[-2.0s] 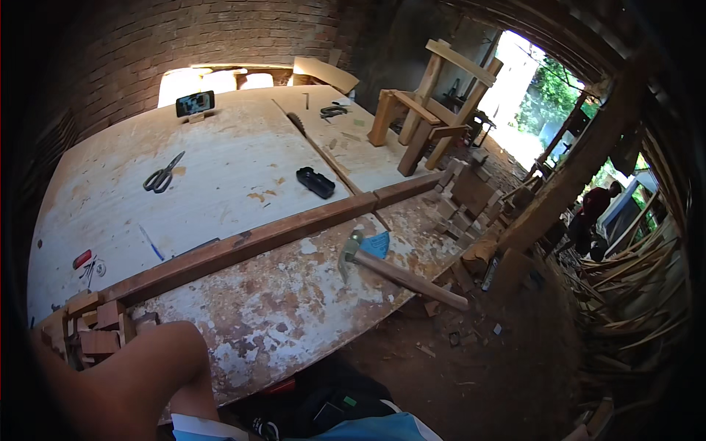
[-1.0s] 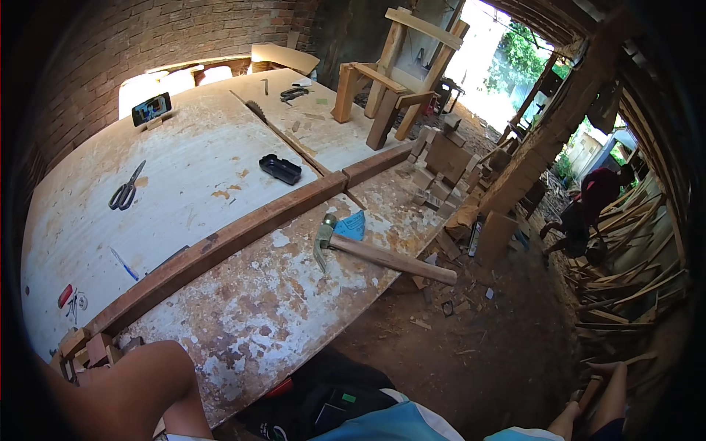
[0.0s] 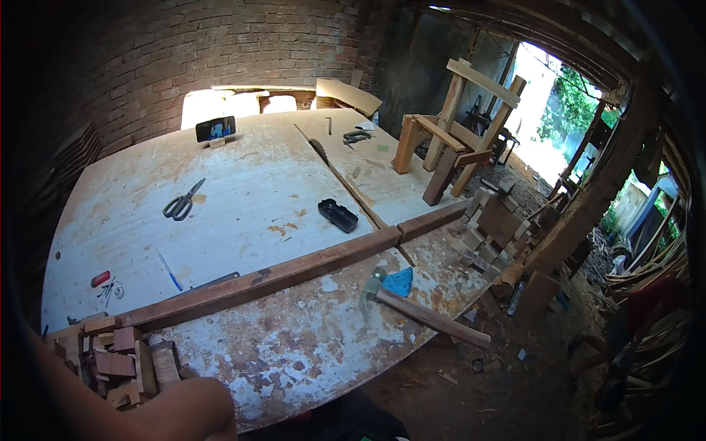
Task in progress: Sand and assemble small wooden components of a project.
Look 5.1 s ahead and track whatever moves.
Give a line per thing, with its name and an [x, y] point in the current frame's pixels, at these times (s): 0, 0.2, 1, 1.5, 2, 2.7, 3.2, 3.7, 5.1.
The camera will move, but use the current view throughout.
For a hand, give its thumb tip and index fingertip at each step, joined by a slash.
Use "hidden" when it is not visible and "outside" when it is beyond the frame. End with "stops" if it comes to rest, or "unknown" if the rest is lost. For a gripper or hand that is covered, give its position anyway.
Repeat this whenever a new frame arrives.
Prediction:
claw hammer with wooden handle: [417, 312] [417, 312] [417, 312] [407, 307] [420, 293] [461, 292] [459, 291] [466, 294] [459, 289]
left hand: [176, 402]/[141, 408] [181, 408]/[157, 421] [234, 379]/[251, 383] outside [165, 373]/[142, 365] [238, 406]/[240, 399] [203, 384]/[186, 371] [202, 369]/[182, 353] [156, 366]/[150, 356]
right hand: outside outside [546, 431]/[549, 428] [439, 320]/[444, 303] [414, 301]/[424, 289] [417, 282]/[425, 264] [374, 272]/[372, 256] [439, 257]/[441, 247] [348, 275]/[354, 240]

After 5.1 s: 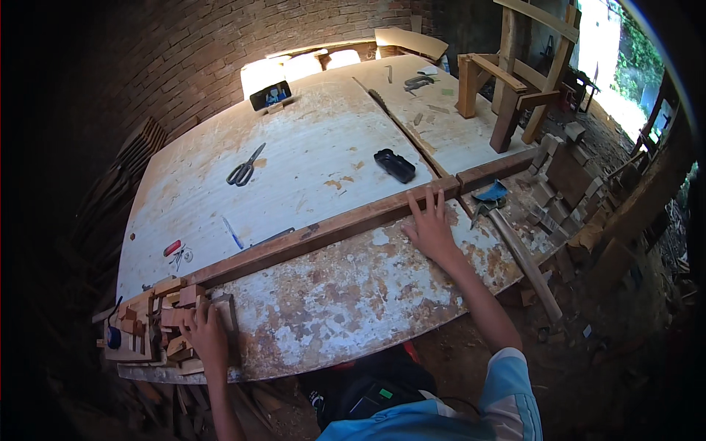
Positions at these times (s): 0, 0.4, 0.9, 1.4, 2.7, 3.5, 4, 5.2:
blue and grey sandpaper: [491, 192] [491, 192] [491, 192] [491, 192] [491, 192] [453, 209] [425, 226] [315, 260]
blue ballpoint pen: [233, 233] [233, 233] [233, 233] [233, 234] [290, 240] hidden hidden hidden
left hand: [215, 317]/[211, 308] [221, 318]/[217, 308] [233, 331]/[228, 315] [226, 236]/[225, 233] [259, 261]/[263, 249] [262, 238]/[265, 234] [263, 309]/[261, 297] [269, 303]/[270, 297]
right hand: [405, 228]/[410, 191] [408, 229]/[413, 193] [418, 230]/[432, 204] [407, 233]/[419, 209] [386, 267]/[376, 248] [458, 210]/[459, 201] [406, 235]/[400, 224] [324, 284]/[312, 274]

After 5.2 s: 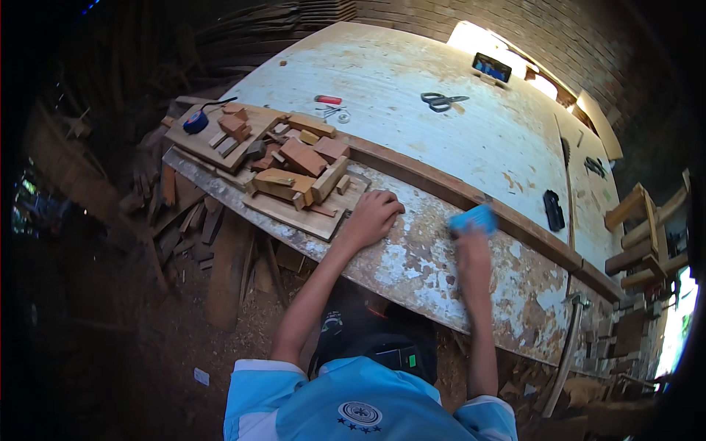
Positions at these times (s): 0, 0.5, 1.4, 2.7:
blue and grey sandpaper: [472, 222] [446, 234] [439, 311] [492, 256]
small reddish wooden block with thin slats: [302, 157] [302, 157] [314, 164] [441, 219]
left hand: [393, 216]/[398, 212] [397, 214]/[402, 211] [299, 170]/[318, 150] [417, 201]/[441, 192]
right hand: [458, 244]/[455, 229] [440, 253]/[435, 244] [438, 303]/[446, 291] [491, 271]/[493, 254]

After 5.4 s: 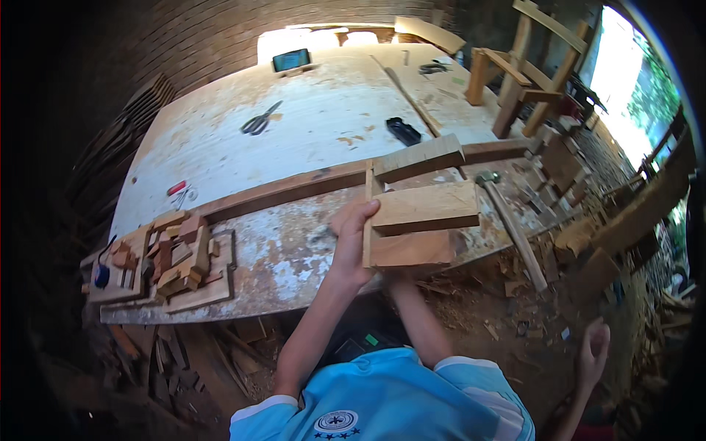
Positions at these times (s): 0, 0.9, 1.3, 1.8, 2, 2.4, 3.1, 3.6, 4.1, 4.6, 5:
small reddish wooden block with thin slats: hidden [423, 207] [423, 207] [423, 207] [423, 207] [423, 207] [423, 207] [423, 207] [413, 186] [406, 191] [406, 191]
wooden slat with three block legs: [414, 207] [298, 221] [309, 215] [302, 218] [300, 218] [294, 220] [306, 222] [306, 222] [312, 235] [278, 249] [298, 235]
left hand: [368, 202]/[390, 200] [298, 227]/[302, 189] [295, 240]/[289, 195] [278, 229]/[264, 187] [278, 231]/[264, 185] [266, 233]/[264, 189] [285, 233]/[263, 211] [291, 235]/[288, 224] [306, 203]/[289, 172] [266, 221]/[250, 199] [287, 204]/[281, 189]
right hand: [565, 275]/[558, 271] [336, 221]/[324, 182] [346, 201]/[335, 183] [339, 236]/[332, 210] [334, 240]/[330, 210] [316, 243]/[326, 208] [386, 224]/[390, 199] [442, 217]/[453, 199] [423, 196]/[443, 177] [360, 228]/[366, 220] [334, 242]/[330, 230]

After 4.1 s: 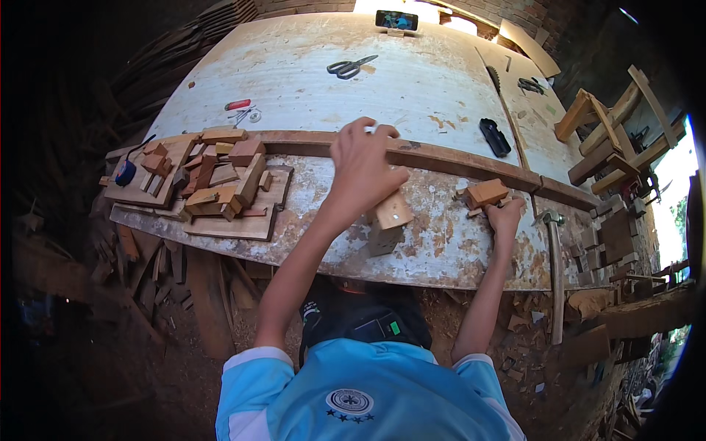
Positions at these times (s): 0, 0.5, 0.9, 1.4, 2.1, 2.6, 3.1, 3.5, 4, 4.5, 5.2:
blue and grey sandpaper: hidden [417, 203] [406, 211] [400, 196] [404, 199] [402, 194] [394, 196] [397, 198] [392, 202] stops
wooden slat with three block legs: [386, 207] [346, 209] [373, 203] [376, 203] [380, 204] [378, 205] [368, 206] [368, 207] [363, 212] [363, 213] [358, 214]
left hand: [391, 171]/[384, 132] [341, 174]/[329, 144] [373, 165]/[368, 146] [371, 171]/[363, 153] [375, 171]/[365, 154] [370, 172]/[362, 155] [362, 175]/[355, 156] [360, 176]/[351, 158] [351, 182]/[342, 163] [350, 184]/[337, 168] [344, 182]/[335, 170]
right hand: [490, 208]/[514, 197] [433, 218]/[441, 213] [402, 222]/[400, 207] [405, 209]/[371, 214] [403, 208]/[374, 212] [398, 208]/[371, 220] [396, 207]/[371, 218] [400, 216]/[377, 216] [396, 215]/[376, 214] [403, 210]/[385, 215] [391, 220]/[387, 231]

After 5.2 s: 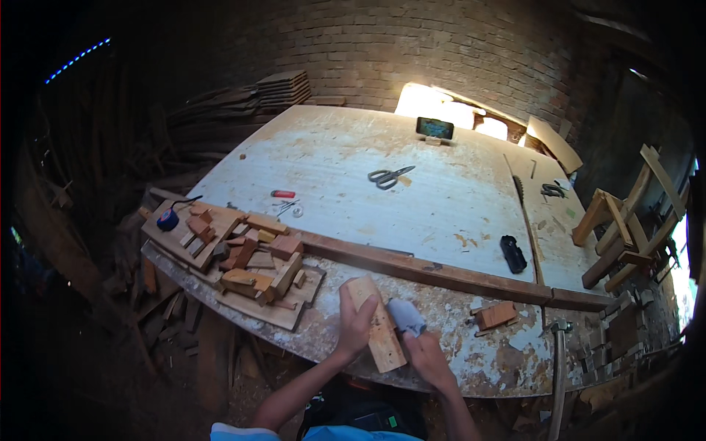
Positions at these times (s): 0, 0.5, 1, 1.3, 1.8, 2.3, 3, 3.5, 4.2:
blue and grey sandpaper: [406, 316] [404, 321] [403, 322] [409, 319] [412, 321] [411, 323] [402, 327] [400, 324] [421, 320]
wooden slat with three block legs: [377, 325] [377, 325] [374, 326] [374, 325] [378, 326] [372, 327] [376, 329] [368, 331] [361, 322]
left hand: [370, 296]/[363, 283] [371, 297]/[365, 282] [368, 298]/[361, 282] [368, 300]/[360, 284] [373, 300]/[365, 285] [363, 300]/[355, 286] [369, 303]/[360, 287] [360, 303]/[352, 288] [354, 317]/[343, 289]
right hand: [406, 333]/[401, 341] [403, 332]/[402, 344] [405, 332]/[404, 345] [405, 335]/[406, 351] [410, 340]/[408, 355] [404, 342]/[400, 358] [412, 348]/[402, 323] [417, 356]/[397, 325] [424, 337]/[420, 318]

